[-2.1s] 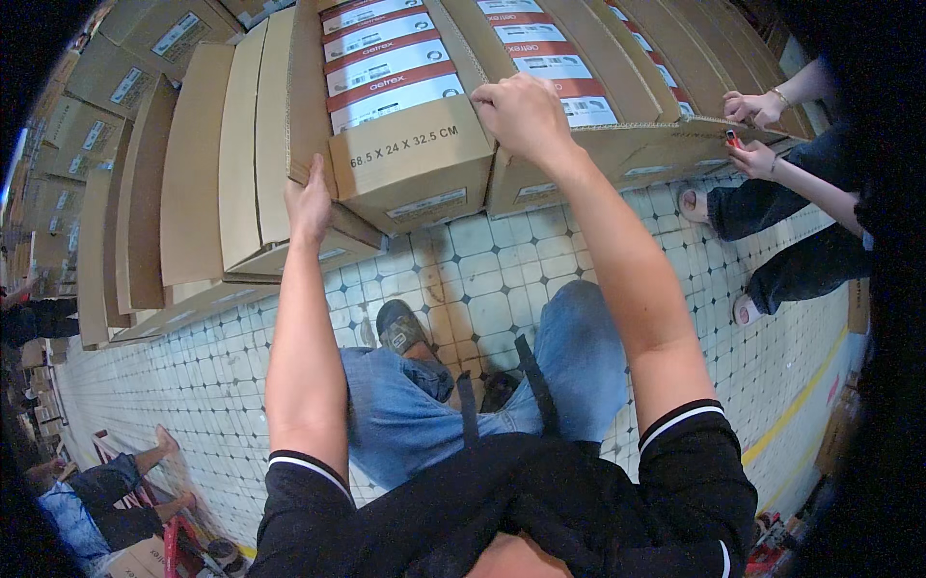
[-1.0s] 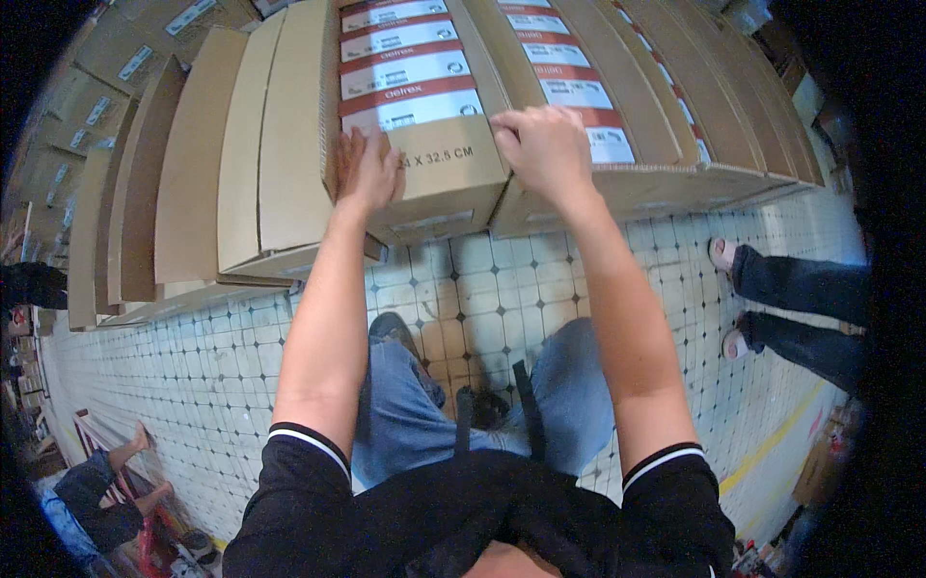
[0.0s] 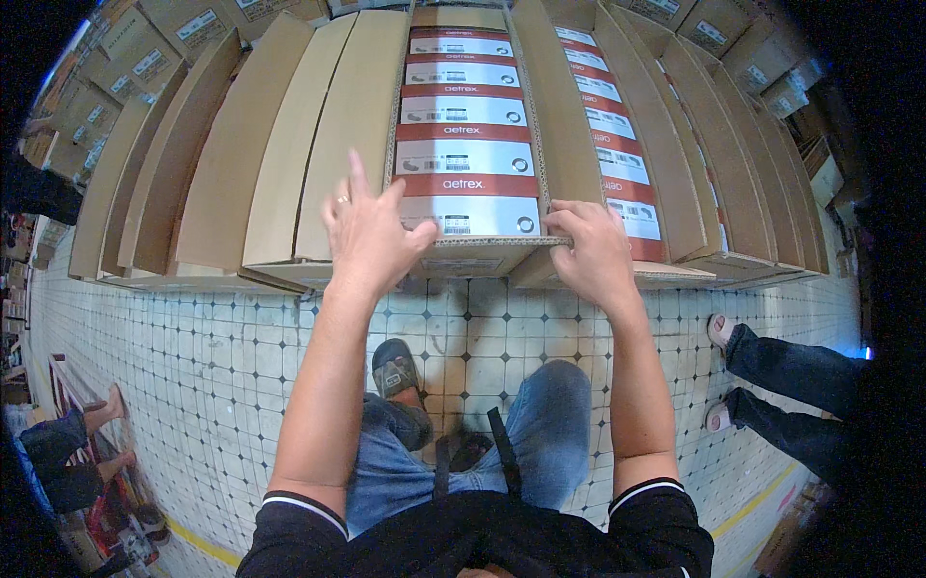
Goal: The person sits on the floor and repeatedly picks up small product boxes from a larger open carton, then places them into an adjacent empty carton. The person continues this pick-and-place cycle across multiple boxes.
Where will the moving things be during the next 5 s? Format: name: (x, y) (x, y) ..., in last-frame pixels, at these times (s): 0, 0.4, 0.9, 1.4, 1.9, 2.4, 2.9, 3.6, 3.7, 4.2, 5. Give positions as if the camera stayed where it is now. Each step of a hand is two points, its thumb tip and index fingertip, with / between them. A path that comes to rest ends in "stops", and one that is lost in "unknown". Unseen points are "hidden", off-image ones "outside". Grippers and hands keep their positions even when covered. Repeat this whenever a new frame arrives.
cardboard carton of shoe boxes: (463, 133) (470, 137) (469, 127) (467, 121) (470, 122) (468, 118) (482, 124) (466, 110) (463, 110) (465, 104) (465, 99)
left hand: (414, 224)/(389, 174) (434, 279)/(403, 187) (413, 170)/(399, 150) (405, 156)/(395, 140) (406, 157)/(398, 142) (412, 159)/(401, 143) (443, 140)/(411, 104) (398, 102)/(389, 92) stops
right hand: (569, 247)/(553, 223) (554, 256)/(550, 224) (550, 187)/(569, 151) (569, 187)/(559, 179) (568, 186)/(561, 180) (569, 196)/(563, 189) (577, 234)/(569, 217) (462, 64)/(457, 77) (470, 45)/(459, 64) outside (451, 25)/(457, 27)

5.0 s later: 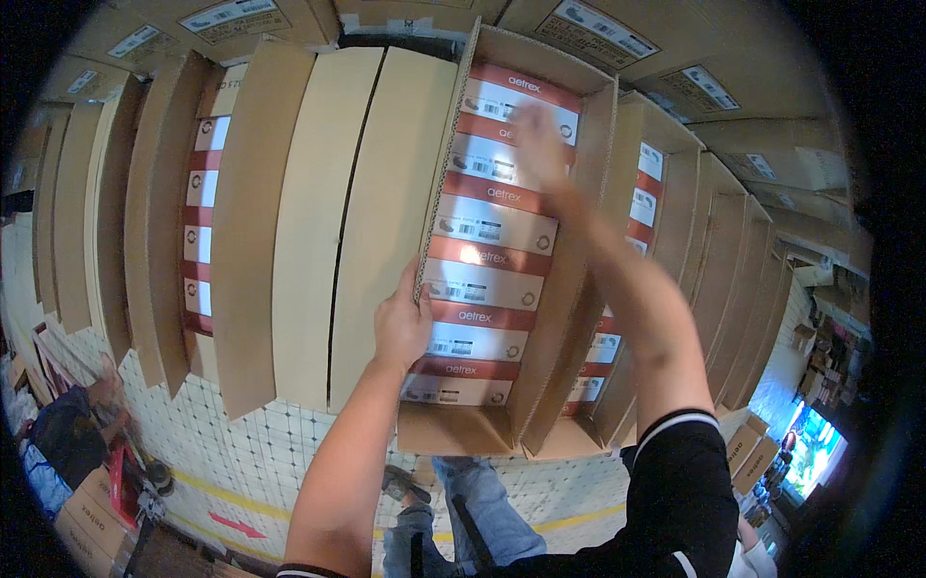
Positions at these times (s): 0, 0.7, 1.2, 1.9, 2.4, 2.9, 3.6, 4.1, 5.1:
cardboard carton of shoe boxes: (492, 234) (522, 263) stops
cardboard carton of shoe boxes: (347, 224) (361, 243) (367, 254) (355, 299) (355, 300) (359, 306) (348, 268) (334, 297) (352, 310)
left hand: (425, 289)/(415, 259) (343, 384)/(317, 345) (324, 394)/(305, 355) (287, 386)/(285, 371) (286, 385)/(288, 366) (305, 389)/(302, 372) (274, 390)/(256, 365) (267, 393)/(255, 370) (288, 420)/(256, 372)
right hand: (512, 129)/(518, 124) (355, 453)/(361, 429) (345, 395)/(347, 366) (399, 408)/(399, 403) (401, 406)/(402, 399) (399, 409)/(398, 405) (320, 365)/(327, 344) (335, 422)/(344, 419) (394, 407)/(396, 383)

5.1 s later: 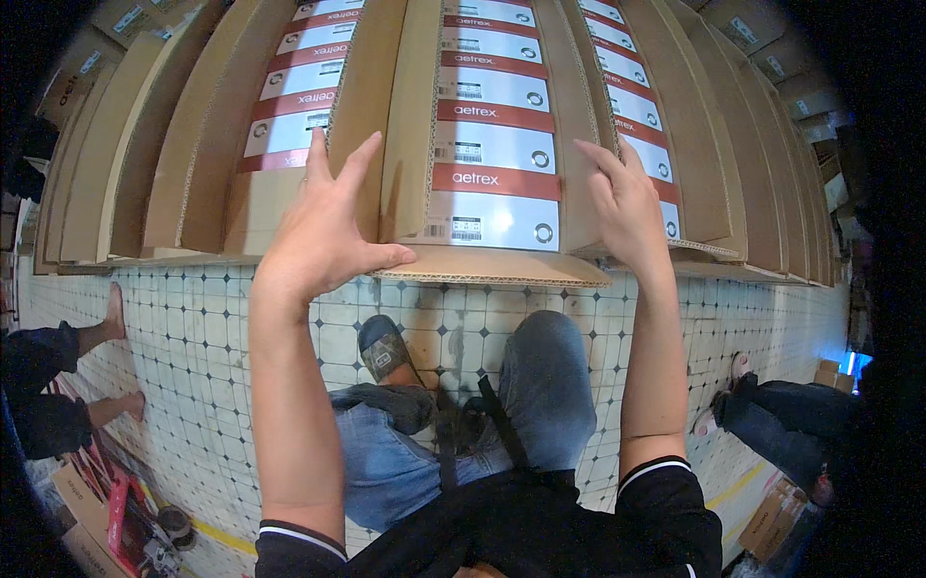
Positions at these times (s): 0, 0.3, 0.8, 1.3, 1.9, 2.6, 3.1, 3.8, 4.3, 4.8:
cardboard carton of shoe boxes: (492, 118) (492, 120) (479, 111) (477, 107) (483, 105) (487, 103) (491, 98) (469, 73) (481, 80) (482, 87)
left hand: (406, 262)/(374, 133) (416, 254)/(366, 130) (394, 171)/(364, 107) (389, 171)/(371, 121) (395, 175)/(377, 126) (407, 149)/(385, 113) (415, 159)/(396, 119) (399, 146)/(376, 122) (401, 140)/(375, 117) (307, 167)/(284, 152)
right hand: (595, 175)/(585, 146) (589, 174)/(582, 151) (589, 175)/(581, 159) (592, 178)/(581, 161) (589, 180)/(581, 162) outside outside unknown

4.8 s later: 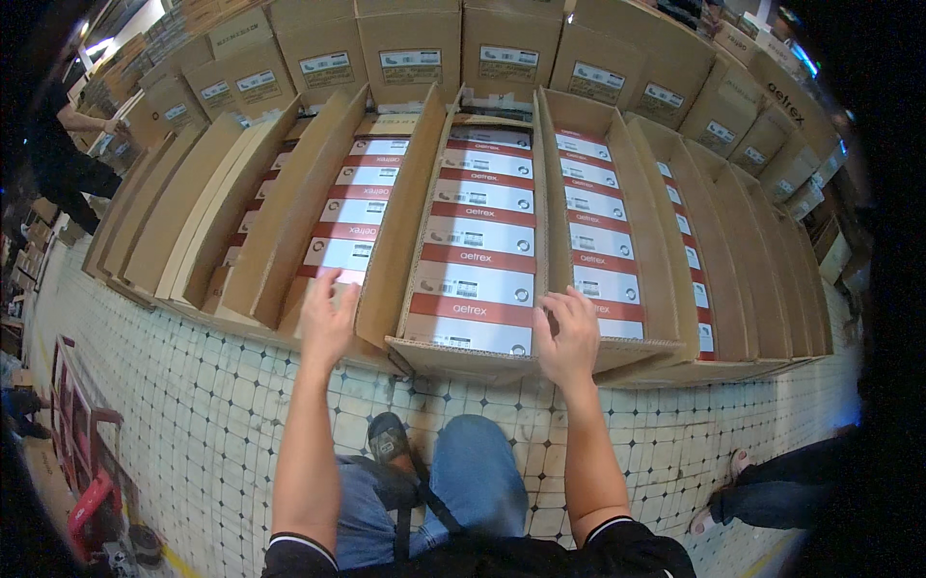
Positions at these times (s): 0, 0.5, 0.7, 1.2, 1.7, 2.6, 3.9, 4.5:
cardboard carton of shoe boxes: (352, 217) (352, 217) (362, 228) (382, 249) (380, 258) (349, 231) (353, 251) (349, 249)
left hand: (353, 286)/(338, 271) (279, 308)/(267, 305) (278, 312)/(270, 317) (295, 314)/(290, 320) (290, 301)/(291, 308) (249, 278)/(248, 263) (297, 336)/(290, 274) (295, 336)/(286, 273)
right hand: (540, 314)/(544, 301) (523, 330)/(528, 314) (376, 355)/(393, 334) (390, 321)/(409, 329) (395, 313)/(422, 324) (313, 291)/(337, 261) (383, 286)/(406, 272) (386, 286)/(406, 270)

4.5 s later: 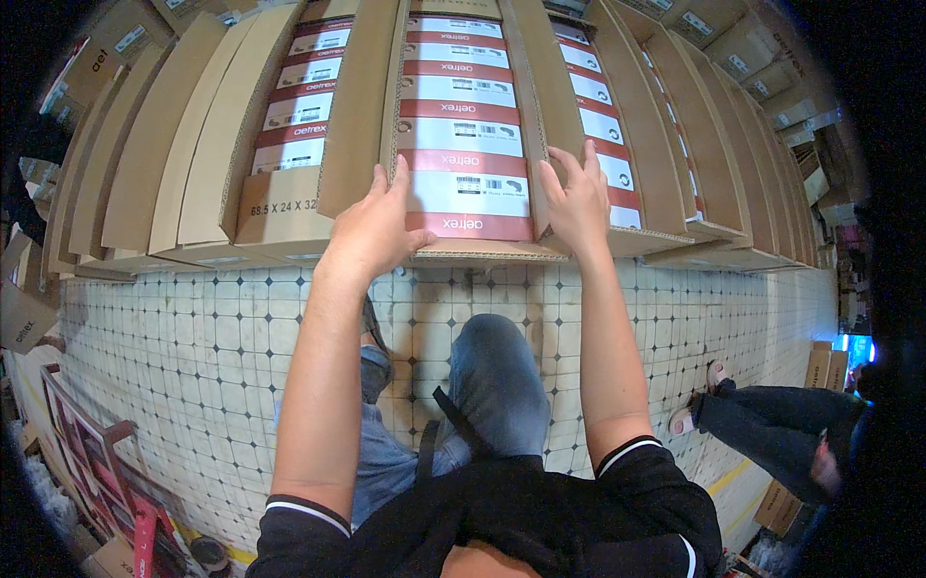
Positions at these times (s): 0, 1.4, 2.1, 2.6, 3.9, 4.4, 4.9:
cardboard carton of shoe boxes: (463, 127) (462, 100) (458, 88) (464, 115) (492, 106) stops
cardboard carton of shoe boxes: (297, 123) (297, 123) (297, 123) (297, 123) (297, 123) (357, 130) (341, 134)
left hand: (425, 238)/(396, 157) (418, 38)/(377, 29) (410, 56)/(390, 53) (413, 58)/(395, 55) (405, 27)/(377, 31) (264, 212)/(245, 182) (230, 191)/(232, 175)
right hand: (542, 166)/(552, 151) (530, 140)/(548, 135) (517, 111)/(543, 108) (495, 28)/(485, 33) (340, 289)/(392, 279) (359, 233)/(391, 233) (380, 179)/(412, 190)

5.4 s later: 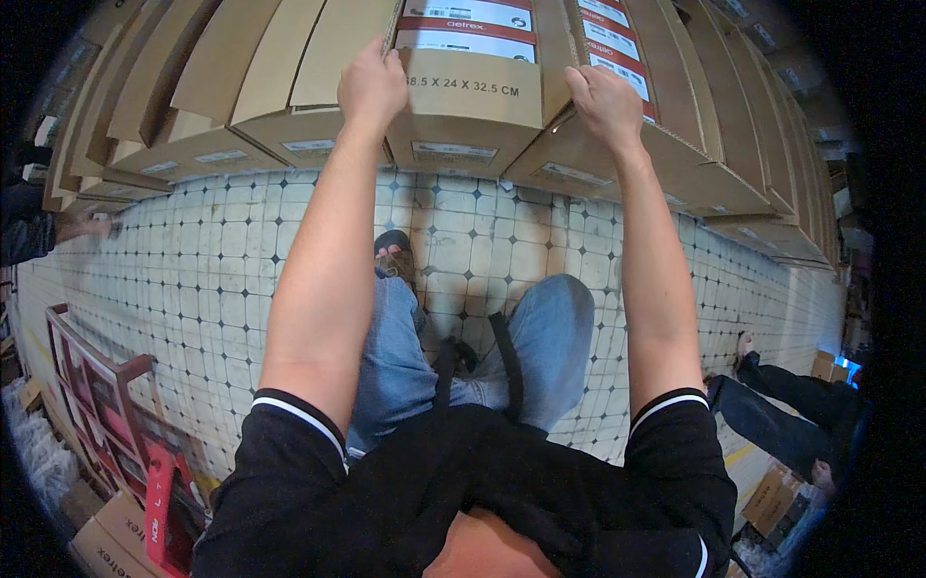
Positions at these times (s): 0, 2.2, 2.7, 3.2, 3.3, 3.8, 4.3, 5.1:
cardboard carton of shoe boxes: (466, 40) (469, 52) (475, 38) (483, 23) (482, 24) (465, 33) (466, 30) (475, 42)
left hand: (394, 52)/(387, 38) (407, 97)/(379, 56) (398, 16)/(382, 9) (423, 11)/(400, 0) outside outside outside outside
right hand: (569, 76)/(578, 86) (556, 55)/(567, 28) (563, 57)/(565, 27) (562, 94)/(571, 47) (558, 100)/(565, 51) (553, 127)/(560, 83) (557, 134)/(568, 87) outside

